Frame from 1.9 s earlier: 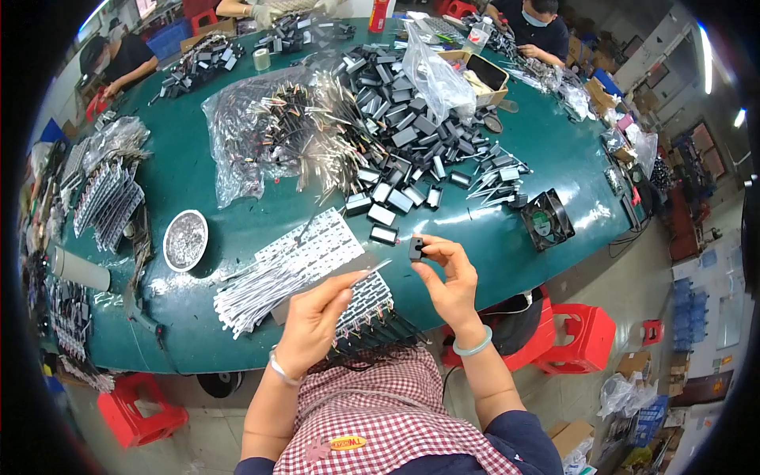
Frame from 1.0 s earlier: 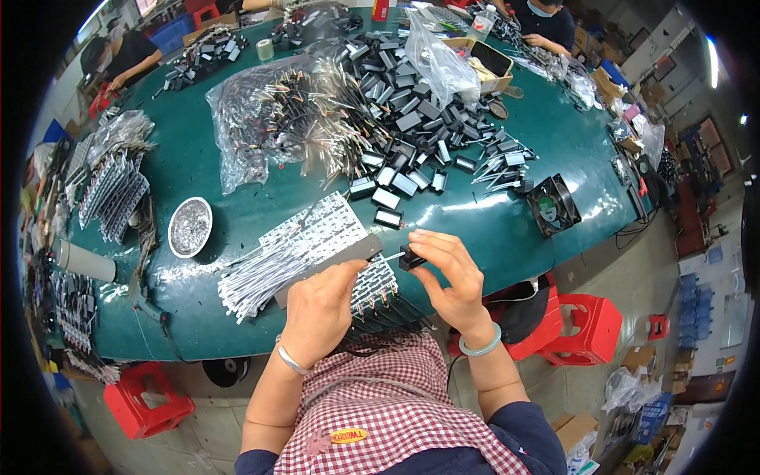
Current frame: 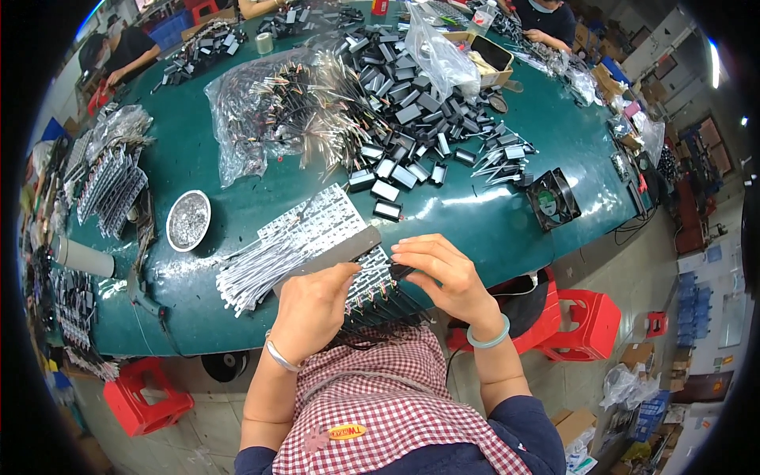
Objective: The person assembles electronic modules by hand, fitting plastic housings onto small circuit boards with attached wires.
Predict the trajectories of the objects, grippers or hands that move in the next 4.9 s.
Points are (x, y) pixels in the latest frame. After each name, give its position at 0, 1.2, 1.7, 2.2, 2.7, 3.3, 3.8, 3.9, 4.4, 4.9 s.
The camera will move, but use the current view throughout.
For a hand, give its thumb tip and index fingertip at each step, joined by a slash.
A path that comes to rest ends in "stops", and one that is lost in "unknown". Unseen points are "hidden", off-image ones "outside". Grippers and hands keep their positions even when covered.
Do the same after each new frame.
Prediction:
black plastic housing: (400, 268) (418, 260) hidden hidden hidden hidden hidden hidden hidden hidden
small circuit board with white wires: (370, 268) (435, 241) (494, 176) hidden hidden hidden hidden hidden hidden hidden
black plastic housing: (464, 156) (464, 156) (464, 156) (455, 152) (375, 185) (342, 234) (345, 248) (346, 250) (356, 276) (375, 276)
small circuit board with white wires: hidden hidden hidden (239, 249) (338, 240) (360, 243) (359, 254) (360, 254) (356, 270) (370, 271)
left hand: (349, 280)/(355, 269) (344, 277)/(350, 266) (264, 283)/(262, 277) (229, 275)/(226, 270) (323, 257)/(331, 241) (350, 256)/(356, 239) (348, 262)/(352, 254) (349, 264)/(352, 256) (357, 279)/(354, 282) (352, 283)/(350, 278)
right hand: (409, 279)/(400, 258) (483, 229)/(485, 234) (495, 179)/(494, 173) (459, 165)/(460, 147) (407, 210)/(407, 181) (385, 253)/(374, 226) (390, 258)/(370, 237) (389, 259)/(369, 238) (378, 284)/(371, 264) (391, 258)/(391, 251)

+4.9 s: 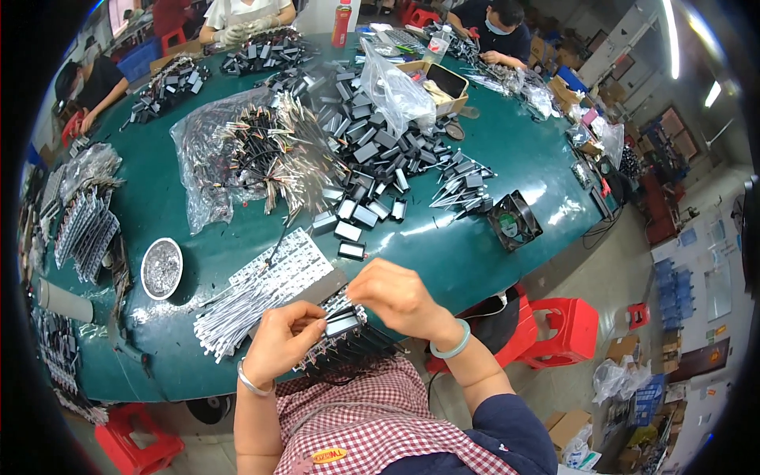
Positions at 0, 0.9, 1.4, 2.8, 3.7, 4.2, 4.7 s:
small circuit board with white wires: (338, 312) (455, 194) hidden hidden hidden hidden hidden
black plastic housing: (398, 209) (398, 209) (398, 207) (345, 297) (334, 321) (354, 327) (344, 295)
small circuit board with white wires: hidden hidden (221, 303) (337, 293) (330, 309) (349, 314) (337, 302)
left hand: (323, 324)/(321, 319) (242, 328)/(238, 325) (208, 316)/(206, 313) (333, 303)/(333, 299) (341, 328)/(334, 323) (351, 330)/(342, 329) (337, 305)/(327, 298)
right hand: (357, 299)/(356, 293) (457, 196)/(456, 190) (397, 204)/(409, 197) (365, 303)/(352, 290) (348, 318)/(340, 309) (365, 313)/(365, 309) (344, 308)/(343, 298)

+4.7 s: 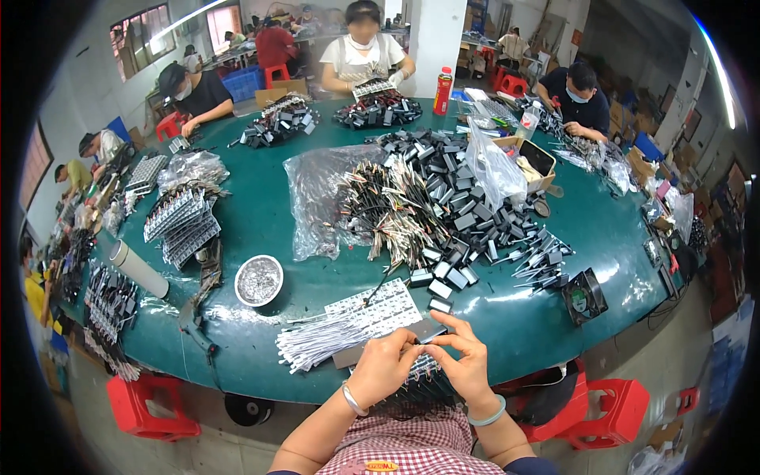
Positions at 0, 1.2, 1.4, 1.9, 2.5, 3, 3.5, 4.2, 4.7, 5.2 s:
black plastic housing: (432, 338) (540, 273) hidden hidden hidden hidden hidden hidden hidden hidden
small circuit board with white wires: (422, 346) (531, 282) (535, 281) hidden hidden hidden hidden hidden hidden hidden
black plastic housing: (492, 249) (492, 249) (492, 249) (493, 249) (471, 288) (447, 332) (440, 341) (431, 354) (418, 341) (424, 342)
small circuit board with white wires: hidden hidden hidden (308, 317) (398, 320) (426, 332) (419, 341) (425, 355) (406, 358) (444, 337)
left hand: (421, 348)/(413, 340) (341, 344)/(338, 340) (339, 342)/(336, 341) (321, 324)/(319, 324) (383, 333)/(390, 323) (422, 341)/(421, 334) (414, 347)/(416, 341) (415, 365)/(411, 358) (408, 359)/(402, 357) (409, 360)/(402, 352)
right hand: (426, 352)/(427, 343) (537, 277)/(538, 275) (538, 277)/(539, 273) (487, 255)/(493, 253) (465, 301)/(473, 292) (447, 342)/(447, 324) (444, 343)/(442, 329) (438, 354)/(436, 343) (409, 357)/(414, 351) (480, 320)/(477, 327)

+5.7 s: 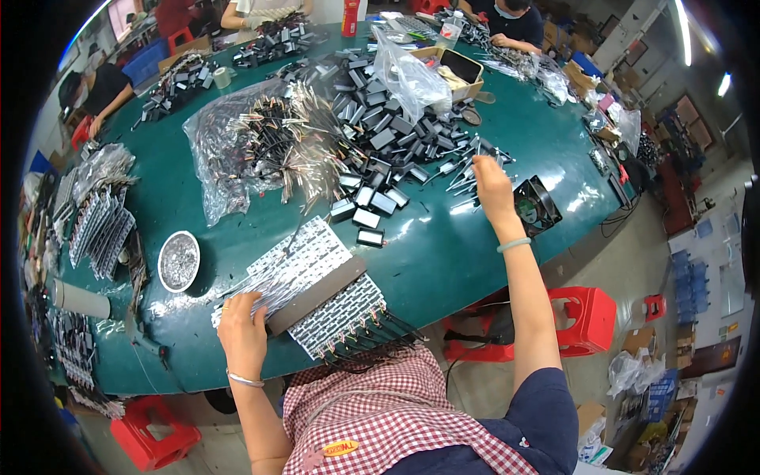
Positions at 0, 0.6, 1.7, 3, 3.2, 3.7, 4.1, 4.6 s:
black plastic housing: (418, 175) (416, 172) (420, 213) (370, 293) (365, 288) (361, 281) stops
small circuit board with white wires: hidden (242, 284) (321, 285) (357, 286) (346, 285) stops
left hand: (259, 308)/(254, 296) (232, 294)/(231, 295) (325, 291)/(329, 282) (361, 299)/(365, 287) (344, 293)/(341, 286) (339, 296)/(336, 293) stops
right hand: (473, 167)/(477, 164) (422, 184)/(427, 171) (425, 223)/(423, 201) (365, 286)/(354, 260) (363, 276)/(351, 260) (372, 271)/(363, 260) (377, 269)/(369, 258) (379, 268)/(372, 255)

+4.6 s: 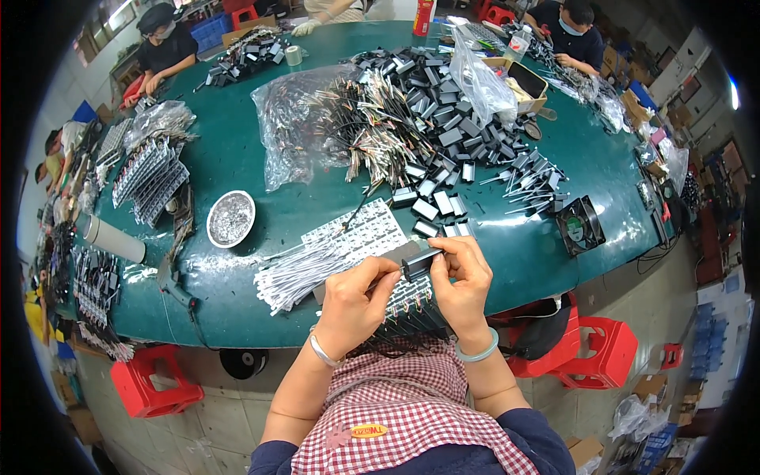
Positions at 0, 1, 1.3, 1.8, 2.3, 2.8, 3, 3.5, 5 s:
black plastic housing: (420, 261) (410, 274) (400, 258) (396, 258) hidden hidden hidden hidden hidden
small circuit board with white wires: (400, 270) (403, 284) (400, 274) (422, 257) (550, 167) hidden hidden hidden hidden
black plastic housing: (457, 205) (457, 205) (457, 205) (457, 205) (457, 205) (457, 205) (458, 203) (482, 192) (383, 266)
left hand: (395, 275)/(393, 272) (401, 290)/(397, 279) (398, 279)/(391, 275) (388, 282)/(381, 269) (313, 280)/(309, 267) (317, 290)/(317, 286) (316, 291)/(316, 286) (281, 258)/(280, 257) (293, 249)/(294, 242)
right hand: (437, 256)/(433, 241) (426, 264)/(419, 248) (409, 270)/(414, 259) (463, 243)/(459, 246) (545, 183)/(546, 177) (482, 208)/(488, 197) (457, 217)/(462, 199) (485, 207)/(486, 188) (411, 272)/(402, 251)

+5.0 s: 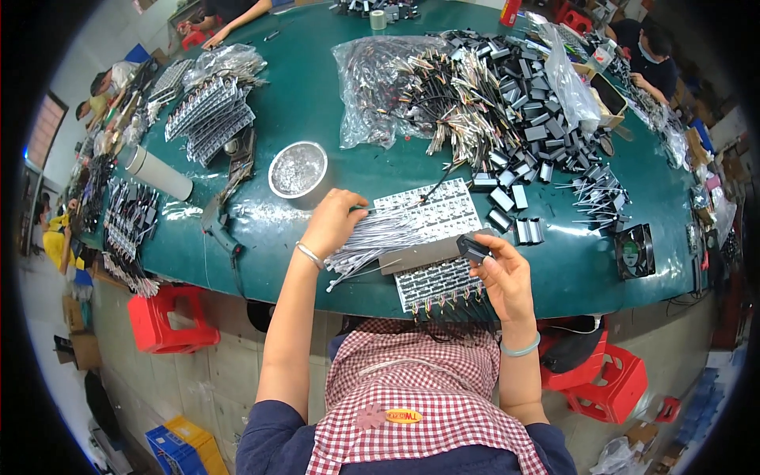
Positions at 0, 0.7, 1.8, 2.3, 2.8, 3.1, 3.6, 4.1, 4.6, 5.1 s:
black plastic housing: (473, 248) (475, 257) (475, 276) (489, 266) (484, 274) (482, 271) (486, 271) (482, 274) (464, 261) (501, 278)
small circuit board with white wires: (370, 211) (441, 246) (456, 261) (459, 261) (457, 266) (459, 273) (454, 267) (452, 269) (442, 275) (516, 252)
left hand: (360, 211)/(362, 204) (425, 261)/(438, 243) (449, 267)/(457, 260) (447, 270)/(454, 260) (446, 275)/(451, 266) (447, 274)/(450, 269) (442, 274)/(446, 268) (446, 274)/(450, 261) (439, 277)/(432, 276) (434, 278)/(429, 266)
right hand: (485, 259)/(478, 236) (477, 273)/(477, 244) (489, 269)/(469, 248) (500, 272)/(493, 244) (489, 286)/(506, 259) (485, 283)/(499, 259) (486, 284)/(497, 253) (480, 288)/(491, 262) (454, 277)/(460, 267) (552, 247)/(546, 245)

